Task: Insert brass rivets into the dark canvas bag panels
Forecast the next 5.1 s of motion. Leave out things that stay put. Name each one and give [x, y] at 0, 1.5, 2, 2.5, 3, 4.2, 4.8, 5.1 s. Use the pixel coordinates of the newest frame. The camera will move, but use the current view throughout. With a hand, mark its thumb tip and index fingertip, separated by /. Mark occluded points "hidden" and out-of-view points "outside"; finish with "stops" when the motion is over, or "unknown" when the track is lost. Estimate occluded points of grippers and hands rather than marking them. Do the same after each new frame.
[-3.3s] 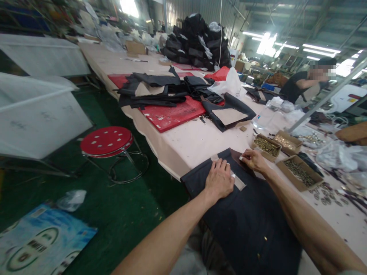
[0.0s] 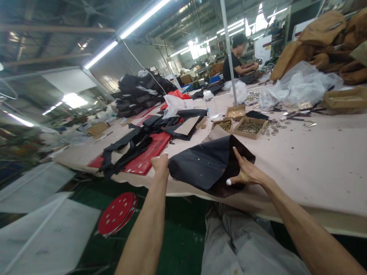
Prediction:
dark canvas bag with brown lining: [211, 165] [208, 179] [208, 178] [207, 178] [209, 177] [204, 174] [204, 182] [205, 184]
small metal washer: hidden hidden hidden hidden hidden [267, 129] [229, 156] [226, 161]
left hand: [164, 150]/[160, 149] [222, 162]/[226, 154] [225, 163]/[231, 161] [225, 164]/[230, 162] [230, 160]/[233, 158] [224, 161]/[229, 158] [227, 159]/[228, 164] [223, 158]/[226, 163]
right hand: [229, 182]/[236, 148] [239, 168]/[234, 163] [240, 166]/[237, 163] [238, 166]/[237, 166] [240, 161]/[237, 158] [267, 131]/[271, 130] [234, 158]/[235, 159] [229, 162]/[228, 164]

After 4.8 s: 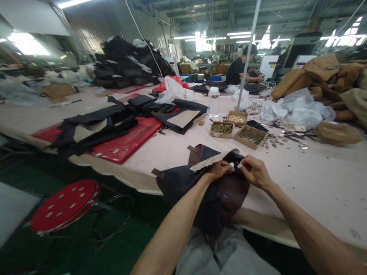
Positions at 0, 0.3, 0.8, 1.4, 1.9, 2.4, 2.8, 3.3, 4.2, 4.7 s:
dark canvas bag with brown lining: [204, 187] [205, 190] [207, 189] [208, 185] [206, 184] [212, 183] [211, 185] stops
small metal washer: [239, 163] [234, 167] [235, 167] [231, 164] [228, 160] [231, 161] [232, 164] hidden hidden hidden
left hand: [233, 166]/[232, 171] [231, 164]/[231, 170] [231, 168]/[232, 169] [229, 163]/[229, 165] [224, 154]/[225, 156] [227, 160]/[227, 160] [231, 164]/[232, 165] [234, 170]/[233, 170] stops
right hand: [245, 166]/[245, 167] [237, 170]/[235, 171] [240, 169]/[237, 168] [234, 167]/[231, 166] [236, 166]/[234, 165] [234, 166]/[231, 166] [237, 168]/[232, 167] [238, 172]/[239, 173] [246, 176]/[242, 173] [247, 176]/[242, 172]

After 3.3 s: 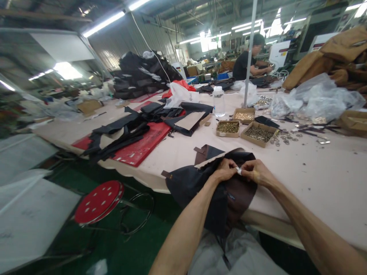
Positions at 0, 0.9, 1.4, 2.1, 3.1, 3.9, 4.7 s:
right hand: [241, 173]/[242, 174] [250, 177]/[246, 173] [250, 176]/[245, 173] [248, 177]/[244, 173] [249, 179]/[245, 177] [248, 178]/[246, 176] [245, 177]/[246, 174]

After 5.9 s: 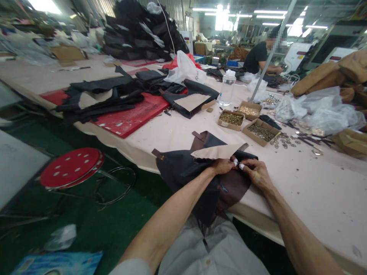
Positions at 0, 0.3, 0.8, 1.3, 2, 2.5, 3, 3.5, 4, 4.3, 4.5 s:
dark canvas bag with brown lining: [206, 176] [207, 175] [205, 176] [205, 175] [209, 170] [210, 169] [204, 169] [199, 168] [201, 172] [204, 176] [205, 177]
small brass rivet cap: hidden hidden hidden hidden hidden hidden hidden hidden [263, 126] [240, 157] [230, 159]
left hand: [236, 165]/[236, 165] [235, 166]/[236, 165] [233, 159]/[233, 156] [229, 156]/[229, 153] [229, 156]/[230, 155] [230, 155]/[230, 155] [228, 156]/[233, 156] [226, 157]/[229, 155] [225, 158]/[230, 157] [224, 161]/[229, 157] [223, 162]/[229, 157]
right hand: [241, 166]/[239, 166] [241, 166]/[242, 167] [236, 163]/[235, 158] [236, 163]/[235, 160] [237, 159]/[237, 162] [238, 159]/[238, 161] [251, 160]/[249, 159] unknown

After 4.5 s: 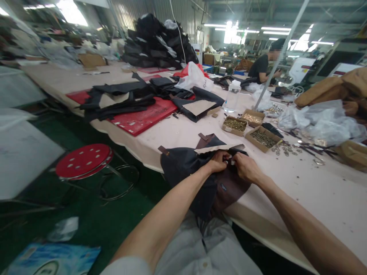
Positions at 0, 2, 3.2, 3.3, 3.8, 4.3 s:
dark canvas bag with brown lining: [208, 176] [206, 175] [201, 121] [205, 119] [229, 169] [218, 164]
right hand: [239, 165]/[234, 162] [238, 157]/[243, 157] [246, 155]/[245, 149] [249, 154]/[243, 152] [273, 162]/[267, 155] [259, 170]/[263, 171]

